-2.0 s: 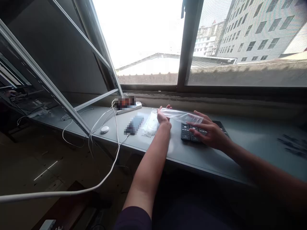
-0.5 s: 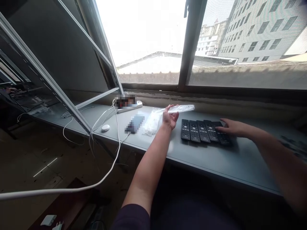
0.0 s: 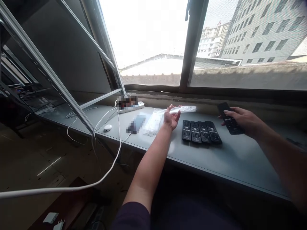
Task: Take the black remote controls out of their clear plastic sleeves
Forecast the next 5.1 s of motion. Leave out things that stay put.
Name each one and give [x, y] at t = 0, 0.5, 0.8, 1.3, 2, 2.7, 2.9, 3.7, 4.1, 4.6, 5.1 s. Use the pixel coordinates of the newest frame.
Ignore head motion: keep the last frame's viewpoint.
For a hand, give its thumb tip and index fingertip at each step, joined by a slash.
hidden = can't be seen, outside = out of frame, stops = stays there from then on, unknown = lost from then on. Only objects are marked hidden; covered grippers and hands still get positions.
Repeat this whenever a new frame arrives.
black remote control: [230, 119] [223, 120] [212, 122] [212, 123] [208, 122] [209, 119] [211, 119] [210, 121] [210, 119] [209, 120] [214, 117]
right hand: [223, 113]/[223, 112] [219, 112]/[209, 115] [212, 118]/[206, 116] [209, 115]/[203, 117] [207, 118]/[202, 116] [211, 116]/[203, 114] [211, 116]/[202, 114] [210, 116]/[203, 115] [209, 120]/[203, 115] [209, 117]/[204, 114] [212, 115]/[205, 114]

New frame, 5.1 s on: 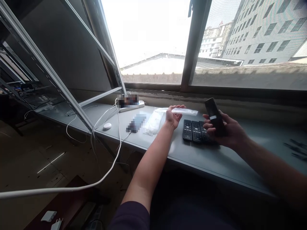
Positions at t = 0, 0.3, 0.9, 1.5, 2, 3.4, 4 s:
black remote control: [215, 117] [210, 117] [211, 118] [210, 120] hidden [208, 117] [200, 120]
clear plastic sleeve: [181, 111] [181, 111] [181, 111] [181, 111] [181, 112] [174, 110] [171, 110]
left hand: [176, 106]/[179, 104] [176, 106]/[179, 105] [176, 106]/[179, 105] [176, 106]/[179, 105] [176, 106]/[179, 104] [165, 105]/[172, 101] [160, 104]/[169, 100]
right hand: [214, 114]/[206, 113] [212, 116]/[205, 113] [213, 116]/[204, 115] [206, 118]/[205, 118] unknown

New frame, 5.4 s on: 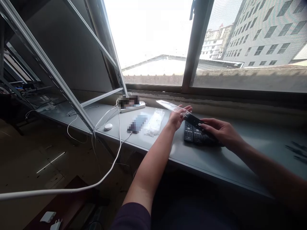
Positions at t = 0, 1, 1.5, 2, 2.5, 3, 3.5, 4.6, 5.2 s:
black remote control: [198, 124] [201, 121] [201, 121] [201, 120] [202, 120] [202, 121] [201, 120] [197, 117] [194, 115]
clear plastic sleeve: [171, 107] [172, 110] [173, 109] [178, 109] [181, 109] [184, 108] [187, 109] stops
left hand: [187, 110]/[182, 104] [188, 108]/[186, 106] [188, 108]/[187, 107] [192, 109]/[191, 107] [195, 110]/[193, 109] [198, 113]/[197, 113] [200, 115]/[197, 114] [198, 113]/[195, 112] [190, 107]/[187, 107]
right hand: [199, 125]/[198, 121] [203, 121]/[204, 116] [203, 121]/[203, 116] [203, 121]/[204, 117] [203, 121]/[204, 117] [204, 120]/[204, 116] [203, 121]/[204, 116] [201, 124]/[201, 118] [199, 126]/[200, 119]

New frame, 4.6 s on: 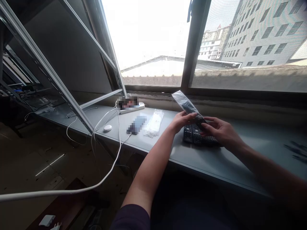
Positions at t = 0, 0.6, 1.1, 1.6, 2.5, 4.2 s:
black remote control: [197, 118] [193, 116] [193, 116] [193, 115] [193, 114] [182, 108]
clear plastic sleeve: [188, 107] [187, 109] [186, 109] [188, 110] [190, 111] [181, 106]
left hand: [197, 113]/[195, 113] [190, 108]/[186, 108] [185, 106]/[183, 107] [191, 109]/[188, 109] [197, 112]/[193, 111] [189, 117]/[184, 113]
right hand: [200, 125]/[201, 119] [199, 126]/[200, 119] [198, 126]/[200, 120] [199, 126]/[200, 119] [199, 125]/[200, 120] [214, 117]/[215, 120]

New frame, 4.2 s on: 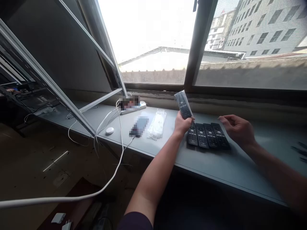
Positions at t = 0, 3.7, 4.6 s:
black remote control: [185, 109] [178, 127] hidden
clear plastic sleeve: [184, 107] [178, 125] hidden
clear plastic sleeve: hidden [186, 105] [193, 114]
left hand: [193, 118]/[188, 114] [183, 101]/[183, 103] [179, 105]/[184, 105]
right hand: [219, 118]/[220, 120] [214, 120]/[212, 119] [212, 124]/[211, 117]

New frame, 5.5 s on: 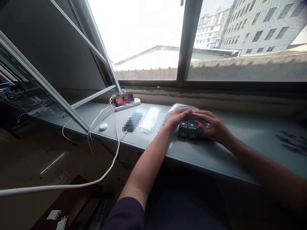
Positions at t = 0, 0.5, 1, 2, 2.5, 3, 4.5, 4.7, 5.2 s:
clear plastic sleeve: [180, 109] [181, 111] [186, 112] [184, 110] [178, 108] [175, 105] stops
black remote control: [210, 130] [210, 130] [210, 130] [210, 130] [210, 130] [210, 127] [213, 110] stops
left hand: [192, 109]/[191, 109] [191, 109]/[190, 110] [178, 102]/[185, 103] [177, 104]/[180, 103] [169, 103]/[177, 100] [165, 103]/[171, 99] [164, 101]/[174, 98] [164, 102]/[173, 99] [162, 102]/[172, 100]
right hand: [196, 122]/[190, 115] [195, 122]/[190, 114] [194, 124]/[189, 116] [197, 122]/[191, 113] [205, 113]/[200, 111] [204, 121]/[208, 116] [214, 110]/[206, 108] stops

